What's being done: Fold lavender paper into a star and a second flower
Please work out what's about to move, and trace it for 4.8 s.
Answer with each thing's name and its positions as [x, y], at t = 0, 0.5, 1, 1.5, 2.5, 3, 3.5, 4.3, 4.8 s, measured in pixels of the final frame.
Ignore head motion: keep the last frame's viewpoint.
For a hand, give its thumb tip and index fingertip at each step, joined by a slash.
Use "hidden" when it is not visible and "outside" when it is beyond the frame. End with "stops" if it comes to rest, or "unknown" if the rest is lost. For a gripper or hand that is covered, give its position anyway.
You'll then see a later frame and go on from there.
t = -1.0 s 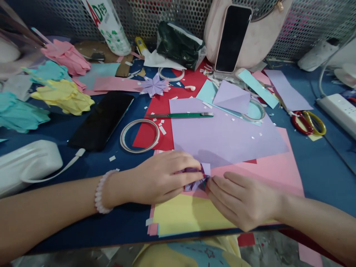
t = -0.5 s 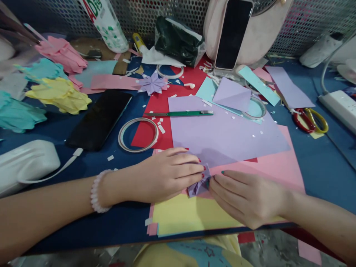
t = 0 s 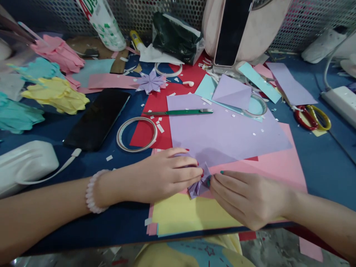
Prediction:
left hand: [190, 183]/[200, 178] [188, 185]/[199, 182] [190, 186]/[198, 188] [188, 184]/[193, 188] [188, 184]/[199, 183] [189, 179]/[197, 178] [188, 178]/[197, 178] [189, 183]/[196, 182] [189, 182]/[195, 182]
right hand: [218, 201]/[214, 193] [217, 201]/[214, 194] [223, 200]/[221, 197] [220, 200]/[209, 191] [217, 171]/[209, 173] [216, 173]/[211, 173] [214, 173]/[210, 175] [211, 168]/[209, 174] [210, 167]/[208, 173]

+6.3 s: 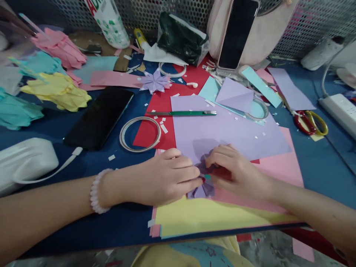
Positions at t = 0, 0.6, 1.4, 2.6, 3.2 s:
left hand: [191, 183]/[199, 182] [198, 205]/[198, 185] [196, 180]/[201, 171] [198, 192]/[202, 185] [196, 187]/[203, 186]
right hand: [212, 171]/[208, 173] [211, 171]/[209, 174] [213, 170]/[208, 173] [217, 171]/[213, 177] [219, 177]/[215, 180]

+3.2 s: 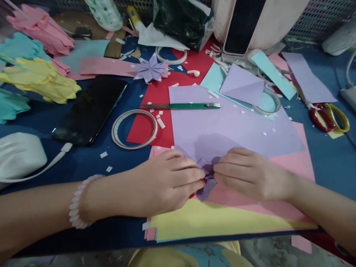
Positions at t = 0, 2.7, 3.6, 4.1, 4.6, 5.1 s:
left hand: [195, 190]/[203, 188] [88, 128]/[83, 97] [85, 125]/[62, 126] [83, 124]/[59, 126] [95, 126]/[62, 128] [87, 127]/[59, 127]
right hand: [222, 180]/[216, 182] [217, 186]/[223, 188] stops

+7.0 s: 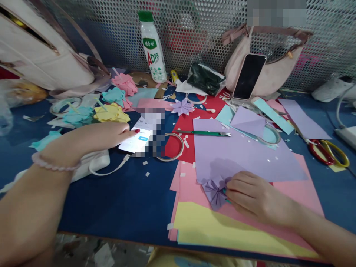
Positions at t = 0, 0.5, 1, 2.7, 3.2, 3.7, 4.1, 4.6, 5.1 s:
partly folded lavender paper flower: [216, 192] [216, 192] [216, 192] [217, 193] [217, 194] [214, 191] [209, 180] stops
left hand: [133, 132]/[123, 139] [141, 134]/[122, 140] [141, 134]/[123, 140] [135, 119]/[142, 116] unknown
right hand: [230, 198]/[225, 201] [230, 199]/[227, 201] [231, 198]/[226, 200] [230, 196]/[226, 201] [232, 194]/[226, 200] [231, 182]/[222, 190] [189, 130]/[173, 127] [168, 125]/[151, 122] [171, 123]/[156, 119]

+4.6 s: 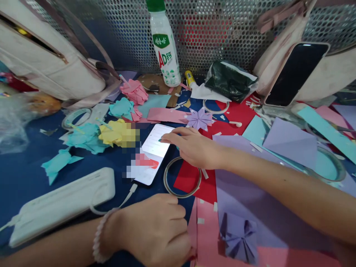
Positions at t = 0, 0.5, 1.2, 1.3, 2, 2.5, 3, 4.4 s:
left hand: [196, 243]/[172, 243] [191, 251]/[168, 253] [193, 250]/[169, 251] [193, 251]/[169, 251] [192, 252]/[170, 250] [190, 250]/[172, 251] [188, 251]/[171, 252] [187, 251]/[171, 253]
right hand: [183, 146]/[162, 142] [186, 142]/[168, 136] [187, 141]/[171, 134] [188, 140]/[172, 133] [187, 141]/[171, 136] [177, 160]/[154, 161] [189, 143]/[168, 137] [188, 142]/[171, 135]

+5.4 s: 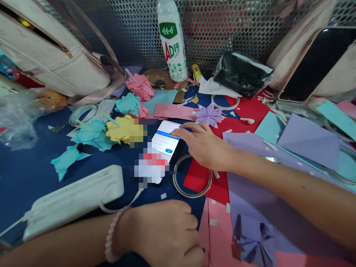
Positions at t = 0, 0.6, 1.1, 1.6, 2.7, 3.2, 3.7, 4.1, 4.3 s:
partly folded lavender paper flower: [255, 240] [255, 240] [255, 240] [255, 238] [253, 235] [253, 240] [257, 244] [258, 247] [261, 243]
left hand: [200, 253]/[182, 254] [202, 256]/[183, 255] [204, 258]/[183, 251] [208, 258]/[185, 251] [219, 265]/[198, 247] [223, 264]/[233, 265] unknown
right hand: [192, 143]/[172, 136] [191, 150]/[169, 151] [228, 166]/[202, 163] [273, 260]/[250, 241] [273, 258]/[252, 244] [277, 255]/[255, 245] [287, 256]/[265, 245] [289, 253]/[268, 246] [291, 248]/[270, 242]

